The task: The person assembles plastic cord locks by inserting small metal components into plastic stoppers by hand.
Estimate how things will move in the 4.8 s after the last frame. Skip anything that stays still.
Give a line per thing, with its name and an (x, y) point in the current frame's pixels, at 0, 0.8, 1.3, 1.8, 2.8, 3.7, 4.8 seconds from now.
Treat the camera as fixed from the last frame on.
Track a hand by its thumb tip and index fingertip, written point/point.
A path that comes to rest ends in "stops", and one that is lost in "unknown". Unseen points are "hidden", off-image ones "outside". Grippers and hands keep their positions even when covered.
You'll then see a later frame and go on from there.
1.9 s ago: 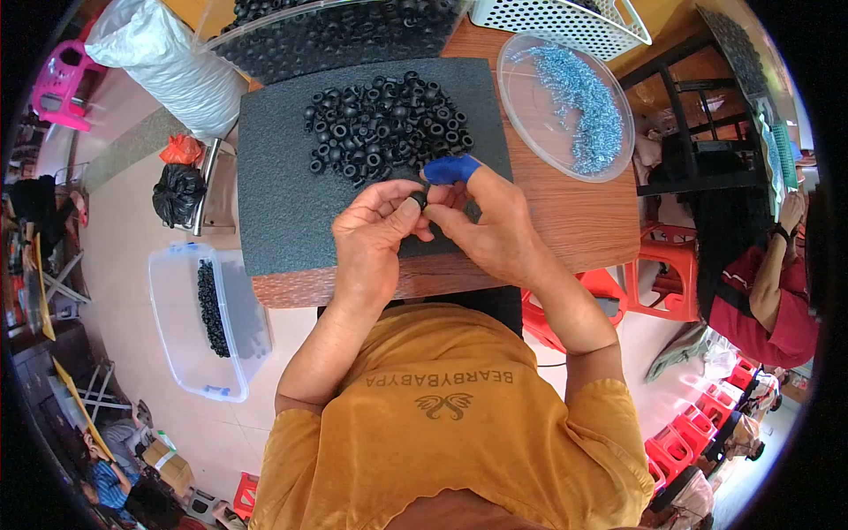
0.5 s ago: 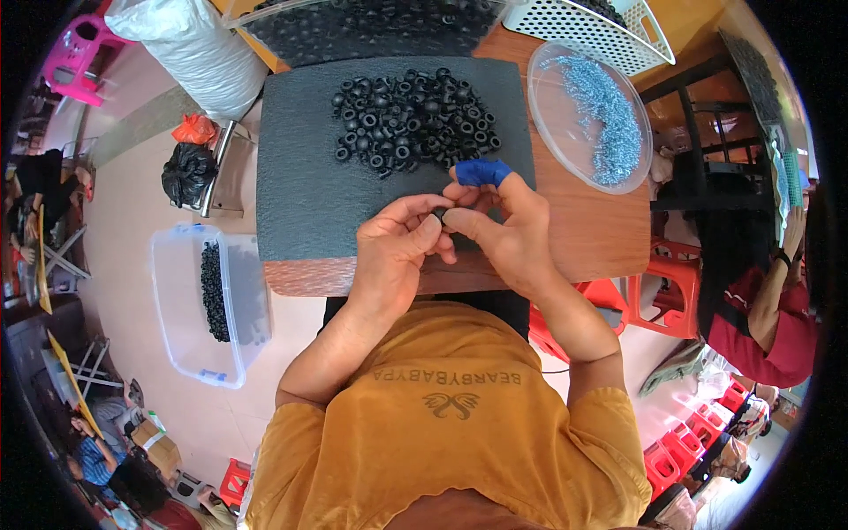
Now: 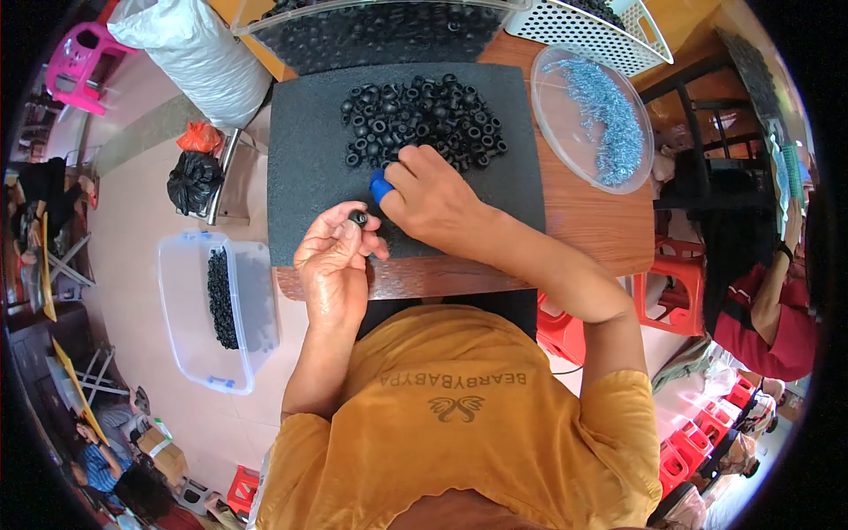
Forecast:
black plastic cord lock body: (358, 217) (389, 198) (422, 197) (431, 201) (451, 210) stops
left hand: (351, 220)/(358, 206) (382, 200)/(386, 186) (419, 200)/(421, 186) (427, 203)/(431, 189) (450, 216)/(454, 198) stops
right hand: (399, 210)/(402, 201) (436, 187)/(435, 177) (445, 225)/(443, 207) (457, 221)/(465, 201) (472, 214)/(480, 199) (478, 216)/(480, 208) (468, 220)/(474, 212)

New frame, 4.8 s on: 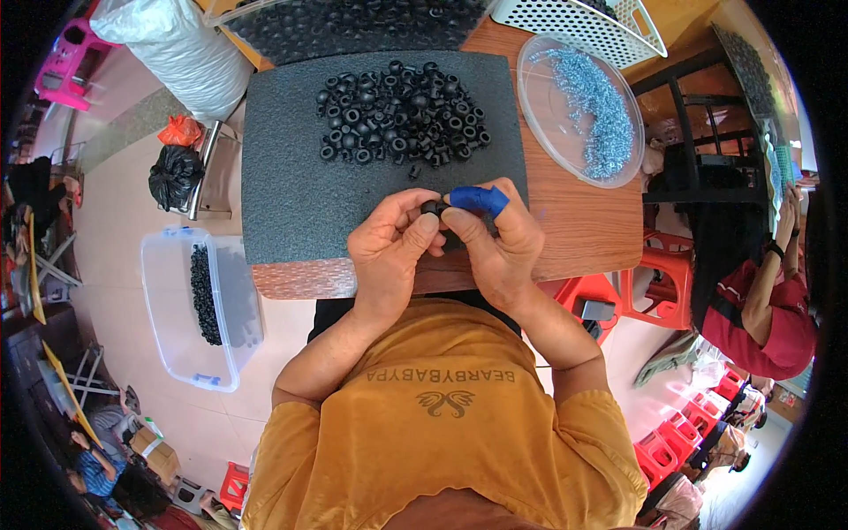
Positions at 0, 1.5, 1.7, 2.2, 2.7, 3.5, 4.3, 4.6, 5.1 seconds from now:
black plastic cord lock body: hidden hidden hidden hidden hidden hidden (414, 205) (425, 212) (430, 215)
left hand: (431, 216)/(432, 194) (434, 203)/(437, 196) (432, 202)/(438, 199) (434, 206)/(451, 217) (435, 207)/(447, 210) (403, 164)/(407, 141) (407, 210)/(411, 189) (424, 215)/(427, 195) (425, 215)/(431, 202)
right hand: (449, 215)/(456, 206) (440, 227)/(459, 210) (444, 223)/(459, 206) (443, 232)/(469, 225) (456, 249)/(467, 239) outside (577, 122)/(577, 118) (576, 120)/(586, 124) (568, 130)/(580, 131)

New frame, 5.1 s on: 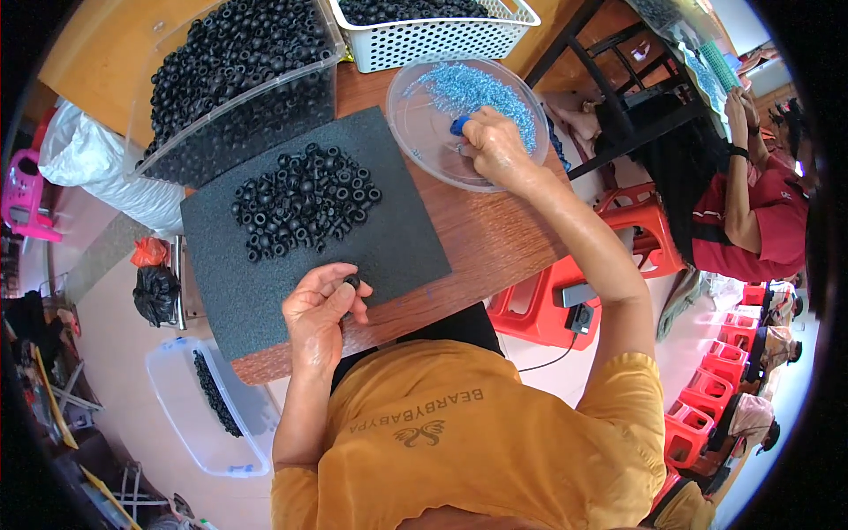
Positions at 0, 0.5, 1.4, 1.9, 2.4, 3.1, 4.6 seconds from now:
black plastic cord lock body: (352, 281) (351, 280) (346, 274) (337, 277) (339, 280) (335, 275) (347, 273)
small metal spring: hidden hidden (388, 217) (355, 273) (353, 280) (344, 279) hidden
left hand: (347, 282)/(351, 269) (348, 281)/(349, 267) (340, 275)/(346, 260) (334, 280)/(334, 264) (326, 278)/(338, 265) (323, 272)/(335, 261) (335, 276)/(344, 261)
right hand: (468, 145)/(477, 142) (453, 148)/(459, 141) (403, 217)/(401, 200) (370, 274)/(359, 252) (365, 281)/(355, 259) (350, 284)/(352, 265) (357, 271)/(361, 252)

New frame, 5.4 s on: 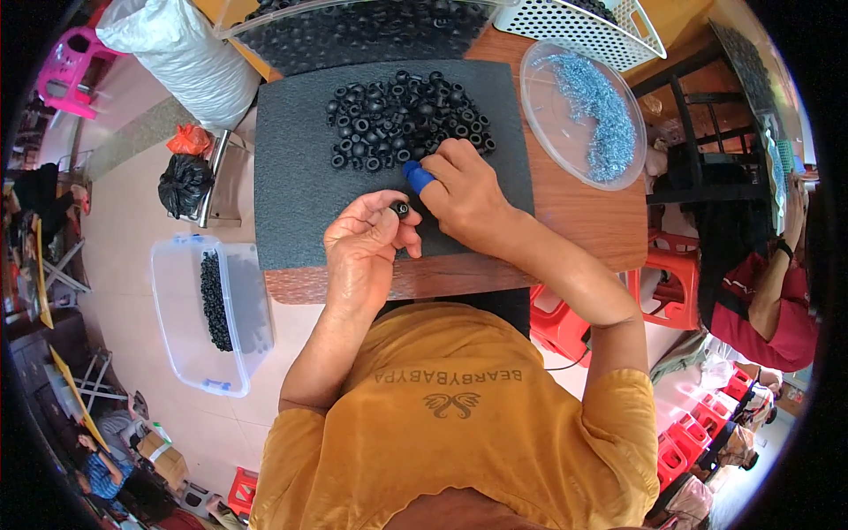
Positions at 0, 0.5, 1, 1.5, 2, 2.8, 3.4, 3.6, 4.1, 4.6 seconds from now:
black plastic cord lock body: (399, 209) (390, 206) (386, 198) (406, 192) (421, 200) (439, 205) (440, 209) stops
black plastic cord lock plunger: hidden hidden (423, 197) (419, 209) (443, 199) (450, 203) (451, 206) (451, 208) (451, 209) hidden
left hand: (388, 207)/(399, 197) (380, 206)/(391, 196) (381, 199)/(385, 189) (401, 194)/(401, 180) (413, 203)/(421, 188) (431, 207)/(442, 192) (438, 212)/(445, 194) (441, 215)/(445, 195) (443, 216)/(449, 201) (442, 217)/(445, 202)
right hand: (427, 203)/(436, 193) (422, 195)/(431, 188) (432, 204)/(429, 181) (432, 221)/(438, 195) (452, 204)/(461, 173) (457, 207)/(460, 176) (462, 205)/(462, 180) (461, 207)/(462, 182) (459, 210)/(456, 181) (458, 212)/(459, 190)

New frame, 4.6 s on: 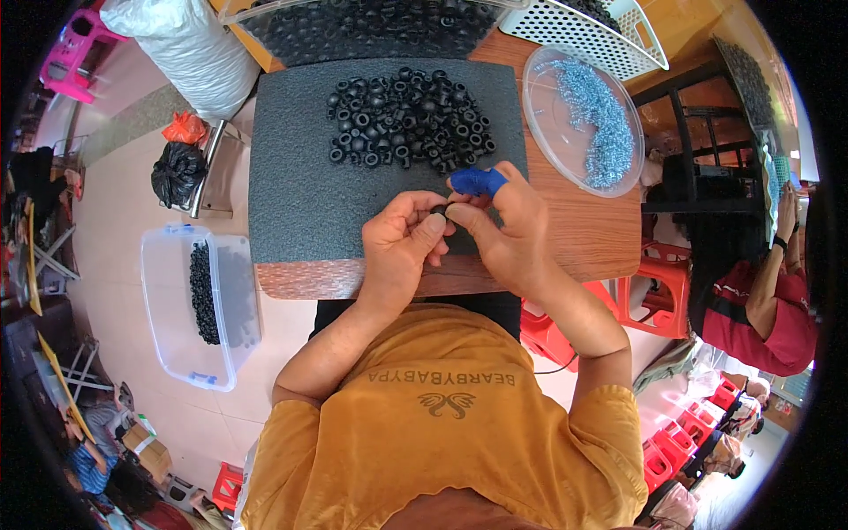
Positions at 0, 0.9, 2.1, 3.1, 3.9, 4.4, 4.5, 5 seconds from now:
black plastic cord lock body: hidden hidden hidden hidden hidden (383, 185) (396, 191) (426, 212)
left hand: (440, 215)/(444, 200) (445, 206)/(452, 210) (434, 207)/(450, 218) (369, 174)/(364, 155) (368, 173)/(381, 154) (380, 192)/(380, 174) (391, 194)/(384, 179) (415, 212)/(417, 190)
right hand: (457, 211)/(459, 188) (465, 231)/(467, 201) (438, 241)/(463, 225) (536, 116)/(566, 127) (544, 113)/(550, 110) (550, 113)/(559, 110) (534, 132)/(541, 116) (444, 220)/(448, 201)

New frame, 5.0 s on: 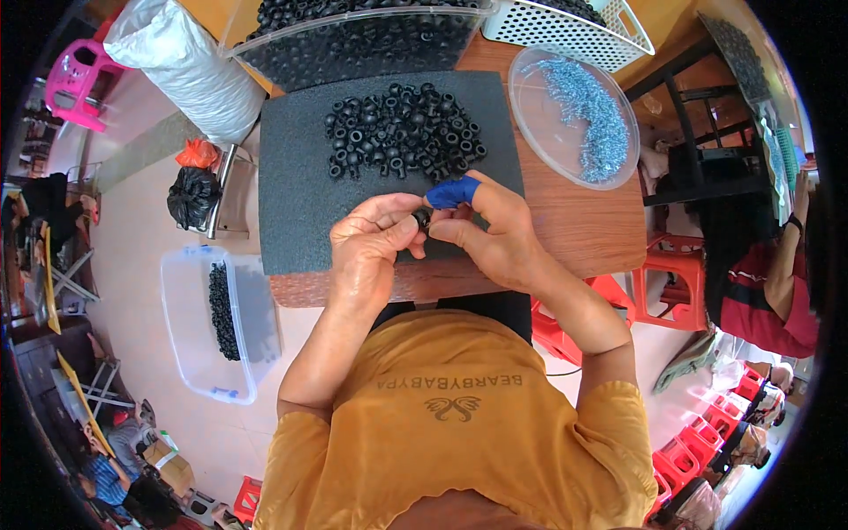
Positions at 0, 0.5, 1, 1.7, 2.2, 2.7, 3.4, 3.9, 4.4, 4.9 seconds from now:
black plastic cord lock body: (421, 219) (428, 227) (375, 232) (366, 209) (388, 203) (394, 217) (414, 218) (417, 220) (424, 221) (426, 221)
left hand: (411, 219)/(412, 199) (428, 230)/(432, 212) (374, 235)/(376, 222) (358, 212)/(361, 200) (385, 209)/(387, 193) (400, 226)/(388, 203) (408, 223)/(413, 204) (413, 225)/(418, 207) (421, 225)/(428, 210) (422, 225)/(433, 213)
right hand: (439, 225)/(440, 207) (440, 224)/(450, 205) (377, 195)/(397, 186) (391, 213)/(398, 204) (409, 234)/(416, 220) (411, 230)/(414, 215) (440, 216)/(443, 198) (443, 221)/(444, 199) stops

